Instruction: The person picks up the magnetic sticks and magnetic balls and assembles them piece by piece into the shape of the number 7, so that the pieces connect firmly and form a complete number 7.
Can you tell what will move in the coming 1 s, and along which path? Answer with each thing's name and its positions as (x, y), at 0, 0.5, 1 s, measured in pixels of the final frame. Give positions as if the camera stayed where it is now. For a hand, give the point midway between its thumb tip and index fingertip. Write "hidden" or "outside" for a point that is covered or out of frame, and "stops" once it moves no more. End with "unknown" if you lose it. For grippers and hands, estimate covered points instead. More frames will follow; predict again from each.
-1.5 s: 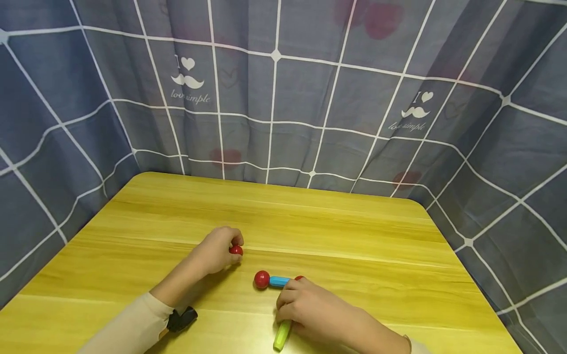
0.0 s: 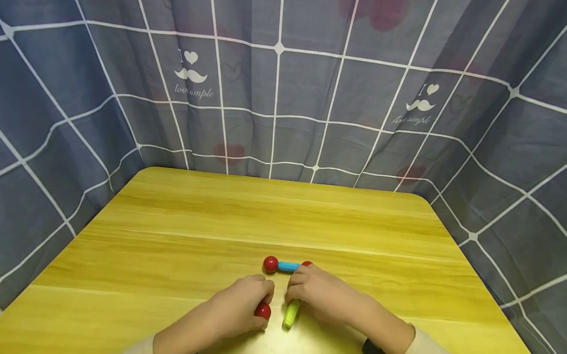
red magnetic ball: (262, 312) (272, 321) (280, 326)
left hand: (263, 321) (273, 331) (281, 335)

